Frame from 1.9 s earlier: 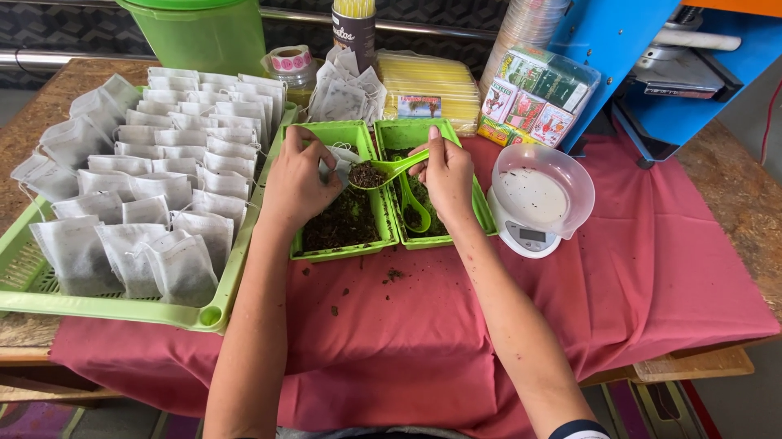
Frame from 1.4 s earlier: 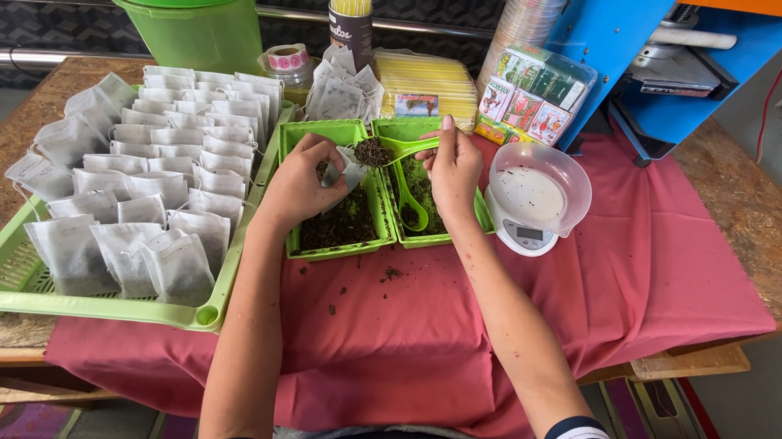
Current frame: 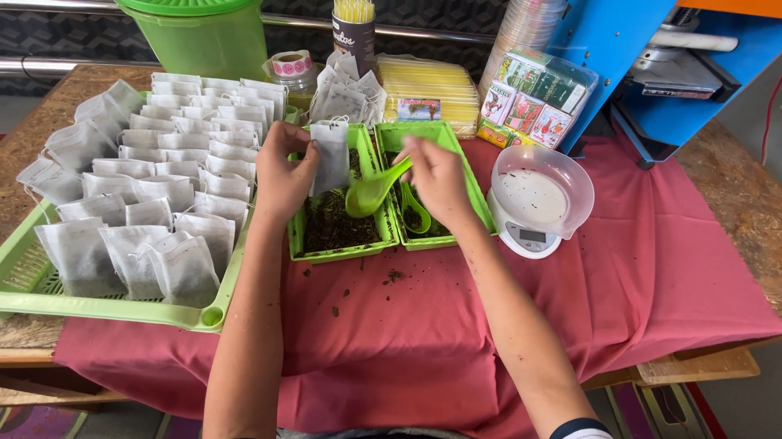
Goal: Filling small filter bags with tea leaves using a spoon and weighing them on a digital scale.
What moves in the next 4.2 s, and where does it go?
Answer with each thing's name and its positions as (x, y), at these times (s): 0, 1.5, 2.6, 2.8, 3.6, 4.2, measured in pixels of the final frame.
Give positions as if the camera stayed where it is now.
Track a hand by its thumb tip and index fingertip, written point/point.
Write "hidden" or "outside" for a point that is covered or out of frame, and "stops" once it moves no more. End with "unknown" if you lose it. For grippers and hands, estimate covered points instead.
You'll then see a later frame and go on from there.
white filter tea bag: (329, 157) (372, 168) (379, 162) (377, 157) (374, 135) (340, 134)
green plastic spoon: (376, 188) (351, 209) stops
left hand: (311, 146)/(306, 141) (320, 125)/(318, 111) (318, 126)/(317, 112) (319, 126)/(318, 112) (351, 149)/(349, 150) (333, 144)/(336, 148)
right hand: (414, 146)/(399, 160) (380, 167)/(390, 160) (382, 161)/(396, 150) (386, 152)/(396, 148) (387, 148)/(384, 149) (521, 259)/(511, 238)

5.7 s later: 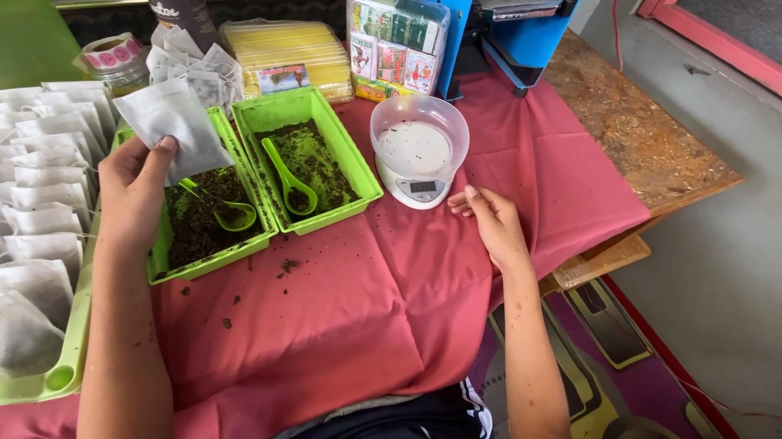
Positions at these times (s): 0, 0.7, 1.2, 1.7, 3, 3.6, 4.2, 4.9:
white filter tea bag: (175, 128) (179, 128) (190, 109) (420, 92) (414, 110) (414, 110) (411, 116) (329, 80)
left hand: (170, 141)/(182, 145) (172, 141)/(184, 142) (193, 131)/(199, 119) (404, 100)/(399, 92) (368, 88)/(370, 94) (366, 93)/(370, 100) (391, 101)/(383, 98) (296, 59)/(289, 50)
right hand: (471, 188)/(453, 201) (476, 189)/(457, 201) (480, 175)/(463, 180) (425, 111)/(424, 108) (473, 106)/(463, 105) (474, 103)/(463, 102) (455, 91)/(441, 88) (463, 86)/(454, 70)

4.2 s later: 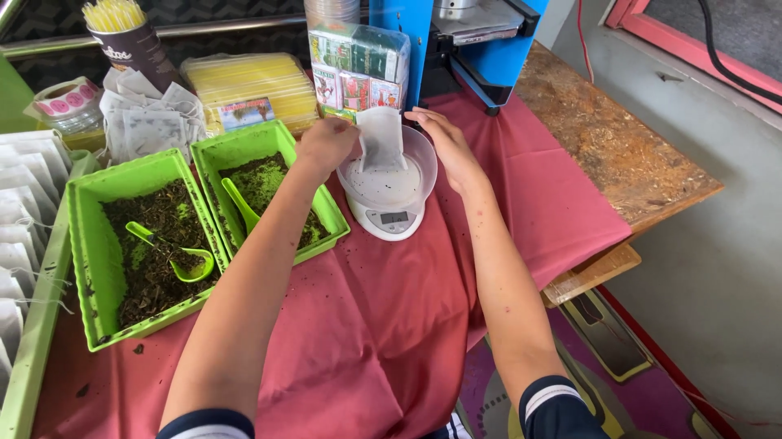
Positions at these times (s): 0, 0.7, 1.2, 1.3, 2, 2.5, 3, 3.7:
white filter tea bag: (380, 139) (276, 117) (198, 158) (196, 158) (180, 148) (155, 148) outside outside
left hand: (358, 126)/(351, 122) (243, 96)/(234, 87) (201, 176)/(191, 174) (202, 184)/(194, 185) (193, 184)/(189, 180) (167, 190)/(161, 193) outside outside
right hand: (419, 114)/(406, 112) (414, 117)/(404, 100) (210, 187)/(211, 191) (208, 189)/(209, 184) (210, 182)/(207, 173) (198, 181)/(191, 172) outside outside

